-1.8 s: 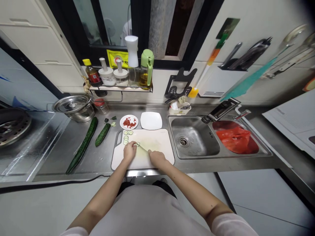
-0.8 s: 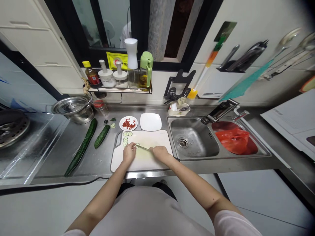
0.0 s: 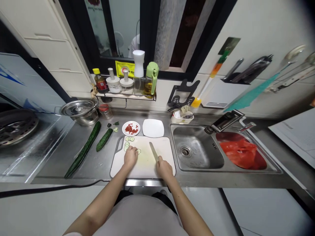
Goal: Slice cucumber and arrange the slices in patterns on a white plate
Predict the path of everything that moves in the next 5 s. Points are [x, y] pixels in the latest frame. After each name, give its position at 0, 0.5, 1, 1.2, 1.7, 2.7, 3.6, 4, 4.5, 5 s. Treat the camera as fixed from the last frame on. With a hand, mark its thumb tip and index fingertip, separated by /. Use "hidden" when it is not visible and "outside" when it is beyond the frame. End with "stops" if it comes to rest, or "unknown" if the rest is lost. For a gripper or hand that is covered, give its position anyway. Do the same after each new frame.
round cucumber slice: [139, 151] [141, 156] [125, 152] [125, 151] [125, 151] hidden hidden hidden [125, 151] [125, 151]
round cucumber slice: [132, 139] [132, 139] [132, 139] [132, 139] [132, 139] [133, 137] [134, 140] [137, 141] [139, 152] [138, 153]
left hand: [136, 151]/[137, 150] [139, 156]/[140, 156] [124, 152]/[124, 151] [123, 152]/[123, 150] [123, 151]/[124, 150] [133, 138]/[135, 137] [134, 139]/[132, 138] [137, 140]/[136, 141] [138, 151]/[139, 150] [136, 154]/[137, 150]

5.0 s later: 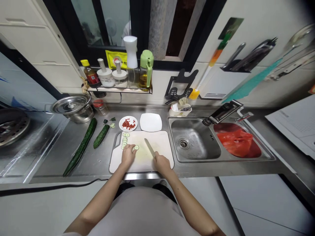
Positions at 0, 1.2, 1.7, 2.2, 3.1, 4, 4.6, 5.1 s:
kitchen knife with black handle: [150, 148] [143, 157] [142, 156] [141, 155] [143, 153] [152, 147] stops
round cucumber slice: [136, 147] [137, 147] [137, 147] [137, 147] [137, 147] [137, 148] [137, 149] [127, 150]
left hand: [135, 149]/[135, 145] [135, 149]/[135, 146] [136, 149]/[135, 147] [136, 149]/[135, 147] [136, 149]/[135, 146] [136, 149]/[135, 145] [136, 150]/[136, 150] [125, 150]/[125, 150]
right hand: [157, 158]/[155, 156] [151, 169]/[148, 165] [150, 168]/[147, 164] [148, 166]/[146, 162] [152, 162]/[149, 159] [158, 155]/[158, 154] stops

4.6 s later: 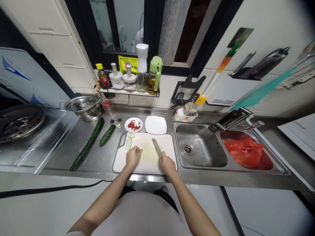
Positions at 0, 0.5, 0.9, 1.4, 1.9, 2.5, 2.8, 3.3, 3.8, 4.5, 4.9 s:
kitchen knife with black handle: [157, 148] [157, 148] [157, 148] [157, 148] [157, 148] [157, 148] [157, 149] [157, 149] [155, 150] [148, 160] [148, 160]
round cucumber slice: [141, 150] [131, 151] [127, 149] [128, 149] hidden hidden hidden hidden hidden hidden hidden
round cucumber slice: [132, 136] [132, 136] [132, 136] [132, 136] [132, 135] [133, 136] [140, 143] [143, 149] [140, 151] stops
left hand: [139, 151]/[139, 151] [130, 151]/[129, 151] [126, 149]/[125, 149] [126, 148]/[126, 147] [131, 137]/[130, 134] [132, 136]/[132, 135] [138, 142]/[138, 141] [143, 150]/[145, 153] [140, 152]/[138, 150] stops
right hand: [162, 157]/[162, 156] [162, 158]/[162, 156] [162, 158]/[162, 156] [162, 158]/[162, 156] [162, 158]/[161, 155] [162, 159]/[161, 156] [162, 159]/[161, 156] [162, 159]/[161, 156] [162, 160]/[160, 158] [156, 170]/[154, 168] [157, 171]/[155, 168]

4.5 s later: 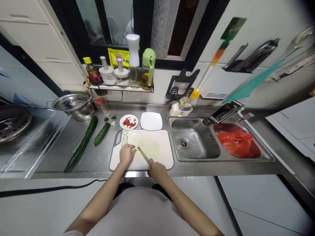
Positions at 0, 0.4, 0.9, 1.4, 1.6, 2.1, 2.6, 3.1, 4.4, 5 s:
kitchen knife with black handle: [145, 156] [145, 156] [144, 155] [143, 154] [143, 153] [143, 152] [144, 151] [144, 151] [155, 142] [155, 142]
round cucumber slice: [136, 147] [137, 148] [137, 147] [137, 147] [137, 147] [137, 148] [137, 147] [137, 147] [137, 150] [124, 149]
left hand: [135, 149]/[135, 147] [135, 149]/[135, 148] [135, 149]/[135, 148] [135, 149]/[135, 148] [135, 149]/[135, 148] [135, 148]/[135, 148] [135, 149]/[135, 148] [135, 149]/[135, 148] [135, 150]/[134, 151] [122, 148]/[122, 148]
right hand: [153, 166]/[151, 164] [154, 166]/[152, 164] [153, 165]/[150, 162] [152, 163]/[149, 160] [152, 163]/[149, 160] [154, 160]/[150, 158] [155, 157]/[151, 155] [156, 156]/[152, 155] [160, 152]/[159, 150] [160, 152]/[158, 149]

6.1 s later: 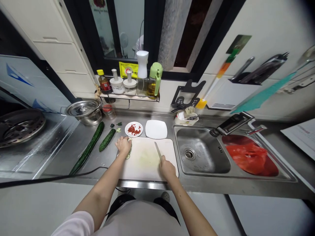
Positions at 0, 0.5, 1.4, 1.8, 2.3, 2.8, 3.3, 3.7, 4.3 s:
kitchen knife with black handle: [158, 151] [158, 151] [149, 162] [148, 164] [147, 163] [147, 163] [146, 162] [146, 162] [148, 160]
round cucumber slice: [129, 139] [135, 142] [141, 154] stops
left hand: [130, 140]/[129, 139] [132, 141]/[133, 140] [140, 154]/[140, 153] stops
right hand: [163, 163]/[162, 159] [164, 164]/[162, 158] [157, 172]/[156, 171] [156, 175]/[154, 173] [156, 177]/[153, 172] [155, 175]/[152, 170] [154, 173]/[151, 169] [155, 173]/[151, 168] [159, 170]/[153, 165]

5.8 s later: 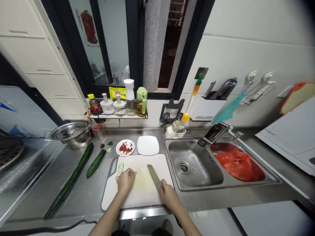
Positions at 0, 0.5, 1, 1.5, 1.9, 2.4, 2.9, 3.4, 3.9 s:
kitchen knife with black handle: [155, 179] [164, 175] stops
square white plate: [148, 146] [148, 146] [148, 146] [148, 146] [148, 146] [148, 146] [148, 146] [148, 145] [148, 157]
round cucumber slice: [135, 173] [119, 181] stops
left hand: [133, 173]/[134, 174] [118, 180]/[117, 181] [115, 183]/[115, 183] [116, 181]/[116, 181] [120, 177]/[120, 177] [136, 160]/[134, 159] [139, 153]/[139, 155] [139, 154]/[140, 155] [137, 166]/[136, 169]
right hand: [162, 186]/[161, 187] [166, 176]/[167, 178] [168, 177]/[168, 179] [169, 176]/[172, 177] [169, 176]/[172, 177] [168, 167]/[171, 167] [158, 149]/[160, 150] [158, 150]/[160, 151] [159, 163]/[160, 163]

